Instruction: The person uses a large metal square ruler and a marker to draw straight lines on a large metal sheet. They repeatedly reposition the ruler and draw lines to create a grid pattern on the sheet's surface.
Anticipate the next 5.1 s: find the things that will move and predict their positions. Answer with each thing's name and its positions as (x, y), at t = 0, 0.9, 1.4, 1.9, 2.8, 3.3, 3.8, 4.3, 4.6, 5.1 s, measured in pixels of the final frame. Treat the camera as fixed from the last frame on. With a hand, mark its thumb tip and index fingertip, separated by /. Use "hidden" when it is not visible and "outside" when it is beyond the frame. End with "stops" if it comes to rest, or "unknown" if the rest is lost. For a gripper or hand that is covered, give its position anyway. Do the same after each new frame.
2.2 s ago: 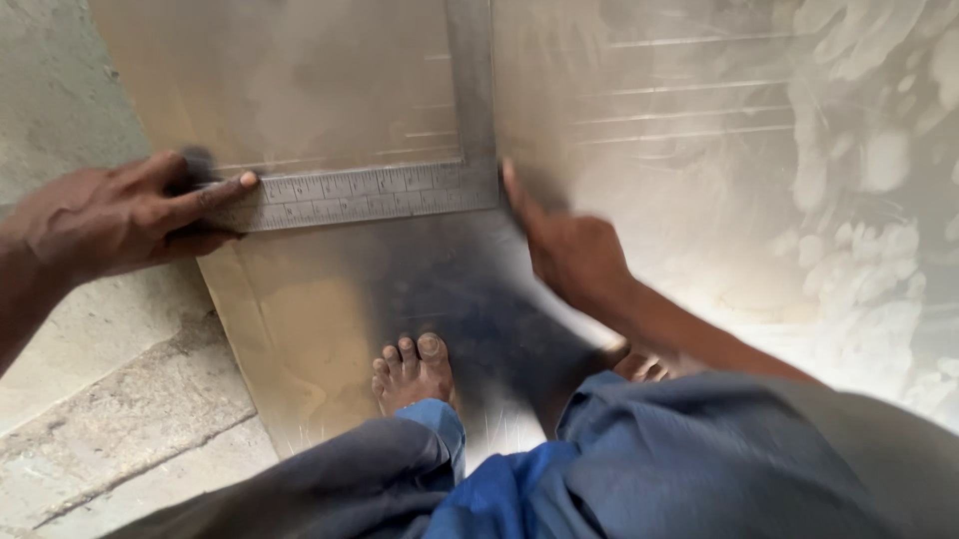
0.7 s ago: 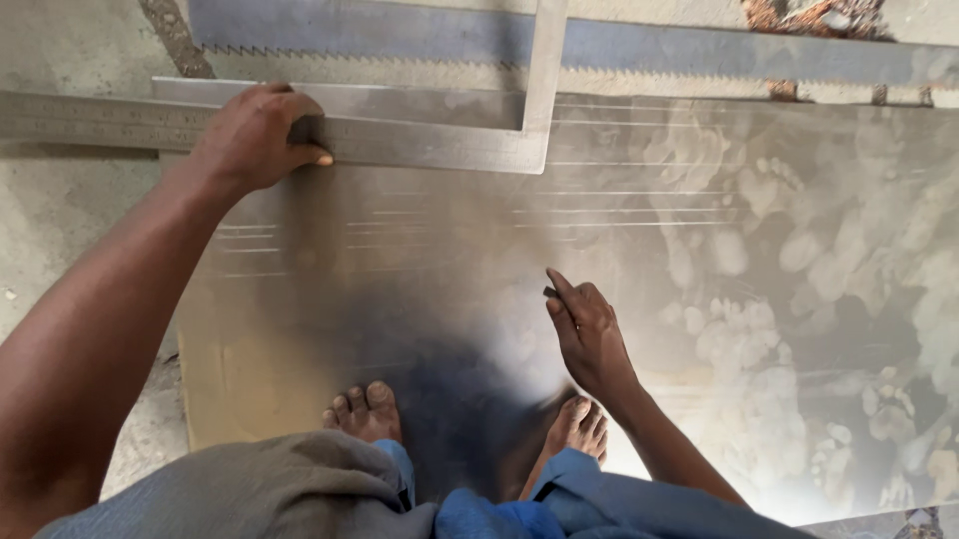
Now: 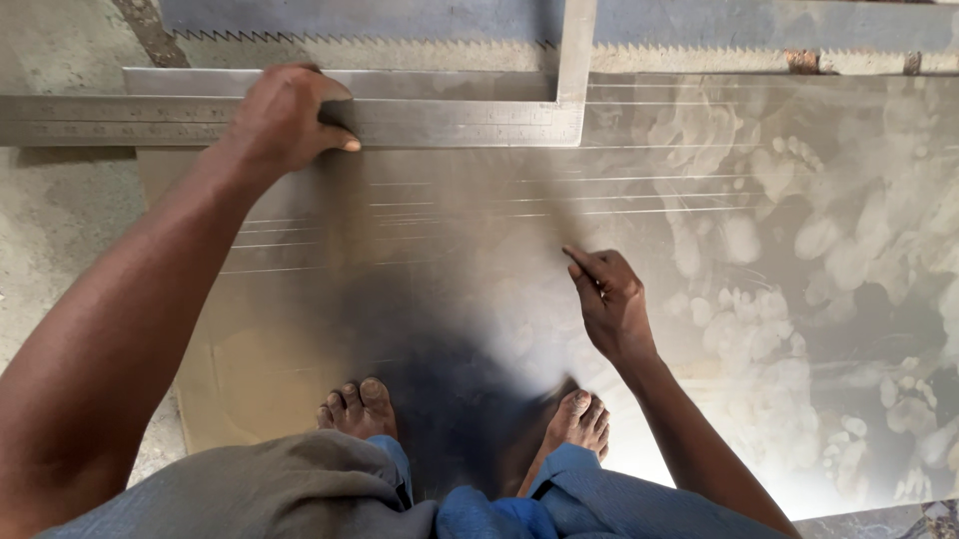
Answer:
L-shaped metal square ruler: (412, 123) (415, 129) (415, 131) (412, 136) (412, 132) (413, 130) (414, 129) (412, 126) (413, 142) (372, 184)
small dark marking tool: (578, 265) (595, 165) (594, 160) (613, 172) (612, 166) (606, 168) (598, 162) (614, 146) (595, 136) (565, 170)
left hand: (355, 147)/(344, 102) (353, 155)/(332, 103) (353, 156)/(328, 108) (348, 163)/(327, 114) (349, 158)/(322, 111) (354, 156)/(330, 107) (353, 157)/(329, 104) (355, 149)/(325, 115) (347, 163)/(327, 124) (313, 206)/(284, 172)
right hand: (572, 268)/(564, 247) (578, 162)/(586, 158) (577, 159)/(583, 155) (589, 173)/(597, 170) (590, 166)/(600, 164) (591, 175)/(596, 174) (577, 160)/(586, 154) (576, 150)/(578, 154) (571, 143)/(577, 149) (537, 178)/(546, 188)

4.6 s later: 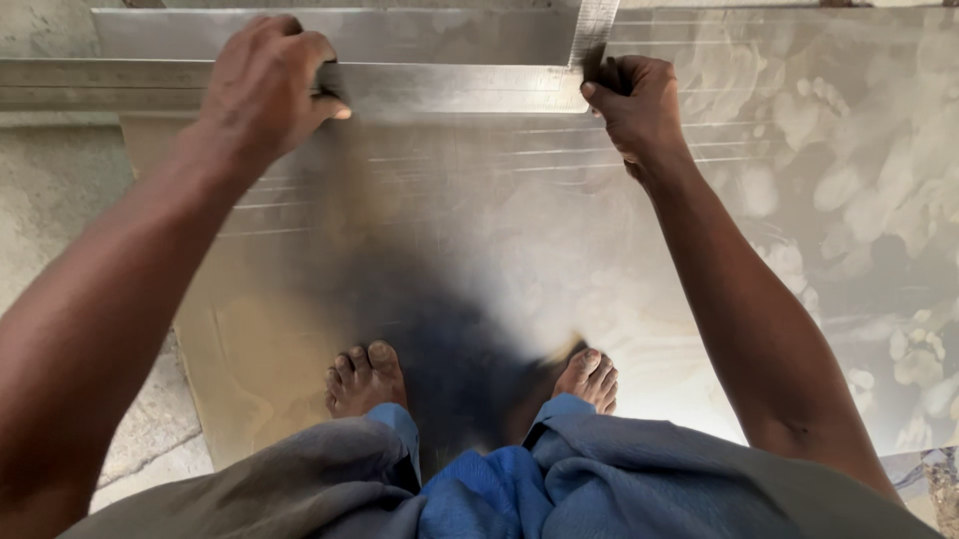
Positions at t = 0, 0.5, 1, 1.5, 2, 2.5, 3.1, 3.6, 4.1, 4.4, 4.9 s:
L-shaped metal square ruler: (412, 88) (370, 136) stops
small dark marking tool: (607, 78) (575, 117) (569, 124) (589, 154) (562, 168) (559, 165) (557, 164) (561, 166) (549, 224) (577, 169) (578, 166)
left hand: (342, 114)/(318, 70) (309, 162)/(276, 125) (300, 165)/(272, 120) (296, 161)/(276, 122) (300, 162)/(280, 118) (302, 161)/(280, 121) (301, 164)/(276, 121) (303, 165)/(280, 119) stops
right hand: (581, 87)/(587, 94) (544, 127)/(554, 137) (537, 130)/(541, 127) (575, 150)/(571, 139) (546, 165)/(548, 158) (547, 164)/(547, 158) (547, 164)/(548, 159) (548, 165)/(549, 160) (544, 212)/(544, 208) (566, 168)/(569, 159) (566, 163)/(569, 157)

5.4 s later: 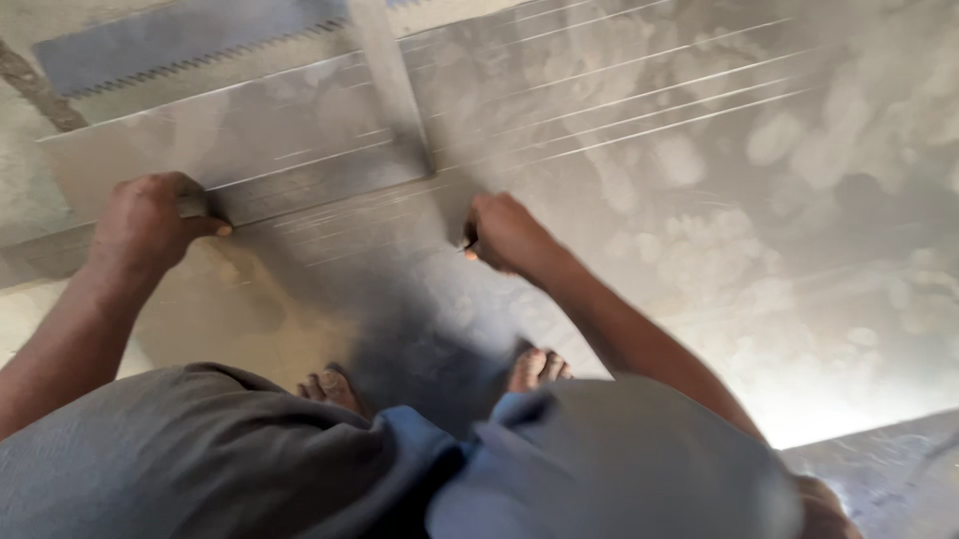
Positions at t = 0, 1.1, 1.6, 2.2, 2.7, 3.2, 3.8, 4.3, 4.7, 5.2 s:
L-shaped metal square ruler: (277, 193) (245, 168) (268, 162) (280, 159) stops
small dark marking tool: (469, 243) (731, 198) (408, 255) (407, 247) (406, 247) (426, 248) (483, 127) (480, 123) (430, 209) (470, 141)
left hand: (227, 232)/(200, 197) (177, 176)/(213, 134) (185, 169)/(232, 132) (183, 165)/(242, 131) (184, 155)/(242, 128) (182, 150)/(242, 121) (182, 150)/(243, 121) (181, 147)/(243, 122) (182, 142)/(241, 116) (180, 144)/(237, 116)
right hand: (470, 239)/(469, 232) (715, 219)/(719, 190) (394, 257)/(442, 218) (394, 240)/(424, 205) (390, 239)/(422, 205) (410, 239)/(435, 212) (478, 139)/(484, 121) (477, 134)/(476, 118) (445, 207)/(438, 198) (465, 155)/(469, 153)

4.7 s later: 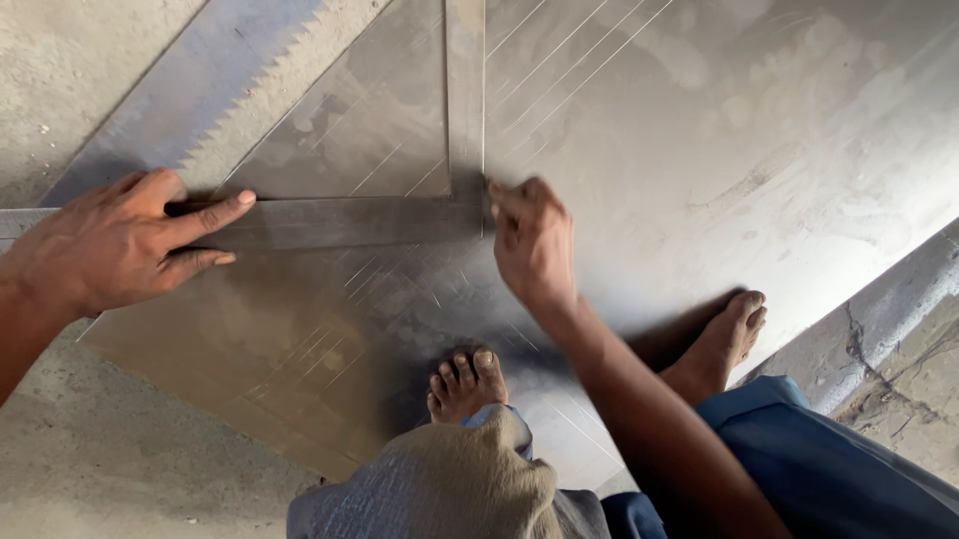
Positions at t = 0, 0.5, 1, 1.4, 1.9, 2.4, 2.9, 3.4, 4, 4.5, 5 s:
L-shaped metal square ruler: (318, 222) (314, 225) (320, 228) (331, 227) (334, 227) (332, 225) (334, 226) (334, 225) (334, 218) (331, 222) (374, 184)
small dark marking tool: (496, 202) (499, 106) (499, 230) (510, 216) (511, 210) (535, 88) (527, 69) (530, 75) (530, 65) (522, 53) (606, 154)
left hand: (218, 272)/(253, 212) (218, 276)/(250, 215) (225, 274)/(254, 215) (235, 275)/(269, 214) (236, 276)/(277, 214) (237, 276)/(273, 216) (235, 275)/(269, 216) (237, 274)/(267, 216) (237, 268)/(267, 211) (241, 270)/(270, 212) (294, 223)/(320, 156)
right hand: (510, 192)/(498, 187) (500, 125)/(503, 120) (493, 231)/(491, 209) (503, 223)/(506, 202) (503, 218)/(507, 199) (531, 100)/(535, 83) (522, 75)/(524, 81) (526, 79)/(537, 103) (527, 85)/(530, 82) (523, 75)/(530, 67) (604, 150)/(608, 132)

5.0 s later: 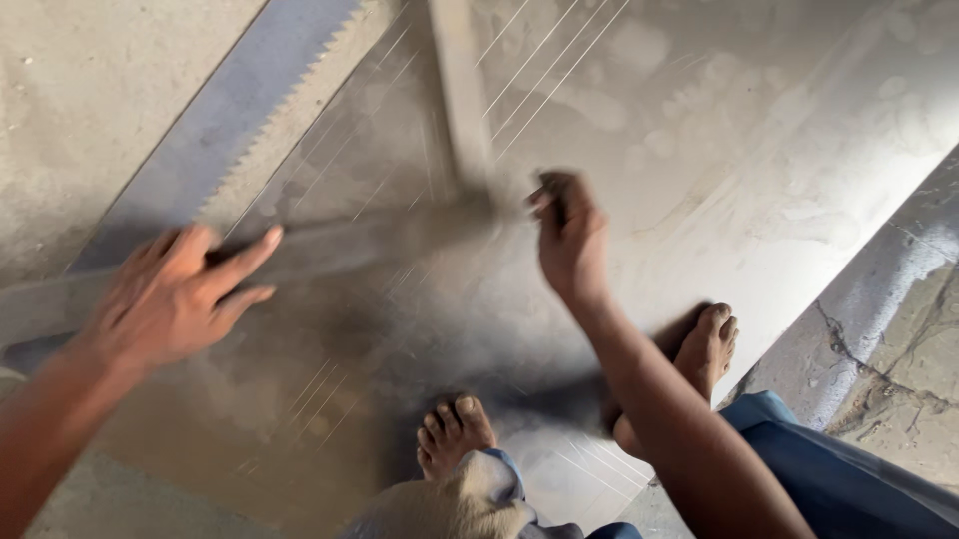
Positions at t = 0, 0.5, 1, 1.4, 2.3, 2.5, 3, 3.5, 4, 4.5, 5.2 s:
L-shaped metal square ruler: (337, 249) outside outside outside (521, 31) (516, 39) outside outside outside outside outside
small dark marking tool: (545, 195) (625, 104) (634, 93) outside hidden hidden hidden outside outside outside outside
left hand: (266, 294)/(284, 231) outside outside (472, 21)/outside (460, 86)/(433, 47) (441, 98)/(432, 50) (489, 49)/outside outside outside outside outside
right hand: (543, 191)/(544, 175) (615, 95)/(631, 85) (636, 95)/(646, 51) outside outside outside outside outside outside outside outside

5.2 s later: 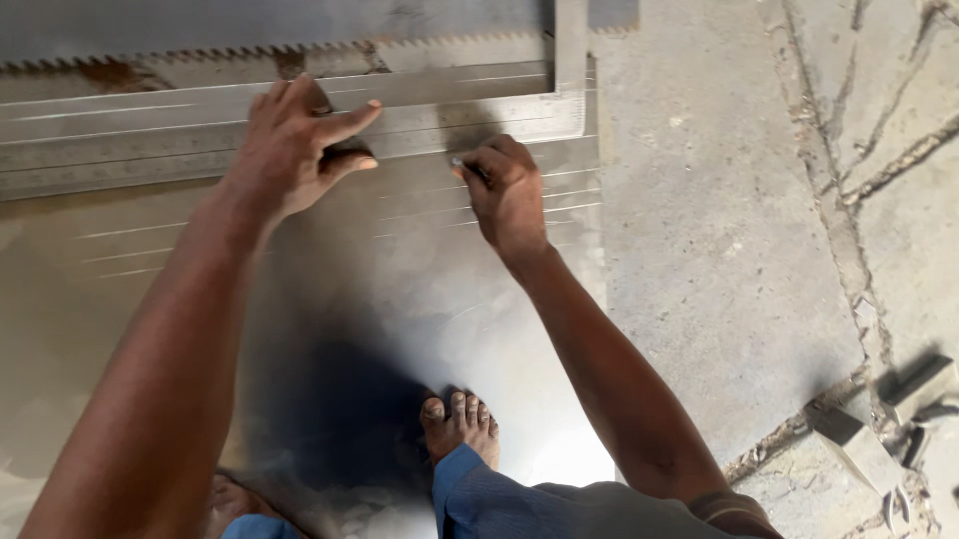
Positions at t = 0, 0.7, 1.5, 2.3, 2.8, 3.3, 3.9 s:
L-shaped metal square ruler: (402, 132) (397, 132) (395, 130) (407, 151) (413, 193) (409, 195) (416, 191)
small dark marking tool: (474, 169) (467, 163) (450, 162) (442, 261) (437, 265) (511, 222) (526, 216)
left hand: (373, 172)/(377, 116) (370, 169)/(374, 113) (371, 167)/(376, 111) (372, 183)/(375, 131) (379, 233)/(383, 178) stops
right hand: (459, 165)/(467, 164) (454, 163)/(459, 162) (437, 163)/(440, 161) (422, 276)/(431, 263) (422, 275)/(429, 268) (498, 224)/(499, 219) (513, 215)/(515, 212)

